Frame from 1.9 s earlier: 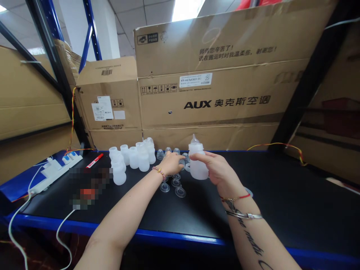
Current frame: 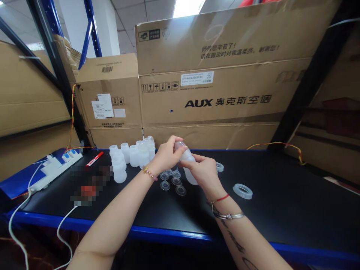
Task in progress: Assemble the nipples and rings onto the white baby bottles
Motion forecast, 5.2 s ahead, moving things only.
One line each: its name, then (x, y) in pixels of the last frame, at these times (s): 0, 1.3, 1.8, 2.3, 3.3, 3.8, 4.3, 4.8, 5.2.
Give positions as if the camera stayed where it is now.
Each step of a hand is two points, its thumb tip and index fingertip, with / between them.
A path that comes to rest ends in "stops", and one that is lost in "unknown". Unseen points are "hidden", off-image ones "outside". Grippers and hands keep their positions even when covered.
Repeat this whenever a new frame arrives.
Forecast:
white baby bottle with nipple: (189, 165) (180, 159) (183, 161) (182, 158) (181, 158) (142, 158) (135, 163) stops
clear dome bottle cap: (179, 148) (172, 140) (175, 142) (175, 139) (172, 138) (143, 139) (135, 148) stops
left hand: (185, 147)/(183, 142) (181, 139)/(176, 134) (184, 143)/(178, 136) (180, 136)/(179, 131) (178, 136)/(176, 129) (149, 145)/(148, 136) (139, 153)/(135, 146) (140, 147)/(132, 140) (168, 151)/(168, 148)
right hand: (180, 162)/(182, 161) (172, 163)/(175, 163) (176, 164)/(178, 163) (173, 161)/(176, 161) (168, 161)/(173, 160) (191, 157)/(195, 160) (191, 160)/(195, 165) stops

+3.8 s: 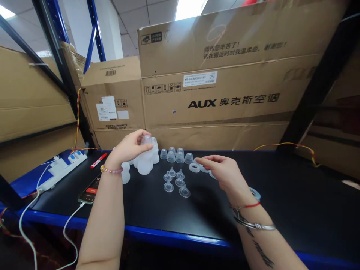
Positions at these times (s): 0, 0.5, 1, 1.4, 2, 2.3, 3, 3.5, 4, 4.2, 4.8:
white baby bottle with nipple: (145, 160) (138, 165) stops
clear dome bottle cap: (146, 141) (138, 150) stops
clear silicone nipple: (168, 177) (168, 177) (168, 177) (168, 177) (169, 176) (170, 175) (170, 163) (178, 156) (179, 157) (180, 156) (176, 156)
translucent screw ring: (194, 168) (194, 168) (194, 168) (194, 168) (194, 168) (192, 167) (190, 163) (181, 156) (180, 157) (181, 157) (177, 156)
left hand: (152, 146)/(151, 137) (142, 155)/(138, 148) (143, 148)/(135, 142) (171, 152)/(171, 150) (174, 177)/(171, 171) (171, 174)/(170, 172) (176, 160)/(172, 163) (181, 155)/(180, 155) (182, 157)/(180, 155) (182, 155)/(181, 153) (178, 147)/(174, 156)
right hand: (195, 158)/(199, 161) (195, 162)/(199, 166) (195, 162)/(198, 166) (196, 162)/(198, 166) (197, 161)/(201, 157) (188, 167)/(192, 164) (189, 161)/(192, 163) (182, 149)/(184, 157) (182, 150)/(182, 157) (183, 148)/(182, 156) (179, 152)/(179, 157)

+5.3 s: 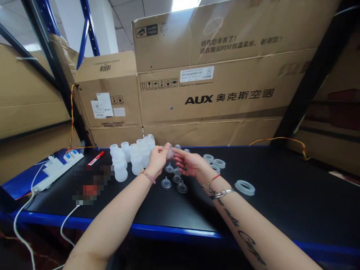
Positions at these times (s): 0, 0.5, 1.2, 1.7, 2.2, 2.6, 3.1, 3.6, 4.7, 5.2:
right hand: (172, 148)/(175, 155) (175, 149)/(182, 155) (174, 145)/(176, 153) (177, 147)/(183, 153) unknown

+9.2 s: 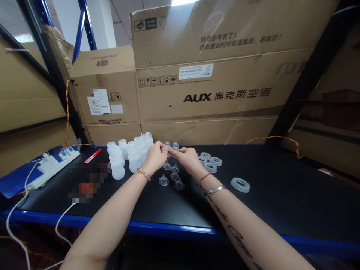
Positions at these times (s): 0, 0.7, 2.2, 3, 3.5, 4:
clear silicone nipple: (170, 150) (172, 152) (169, 150) (172, 149) (173, 150) (183, 150)
translucent screw ring: (170, 150) (172, 152) (169, 150) (173, 149) (173, 150) (183, 150)
left hand: (167, 148)/(166, 150) (167, 151)/(168, 152) (166, 150)/(168, 150) (169, 146)/(166, 145) (170, 152)/(172, 151) (120, 132)/(112, 129)

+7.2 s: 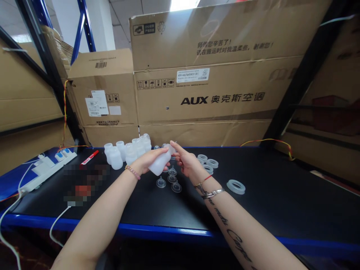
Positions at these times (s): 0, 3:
clear silicone nipple: (172, 149) (179, 152)
right hand: (171, 142)/(173, 154) (176, 146)/(184, 152)

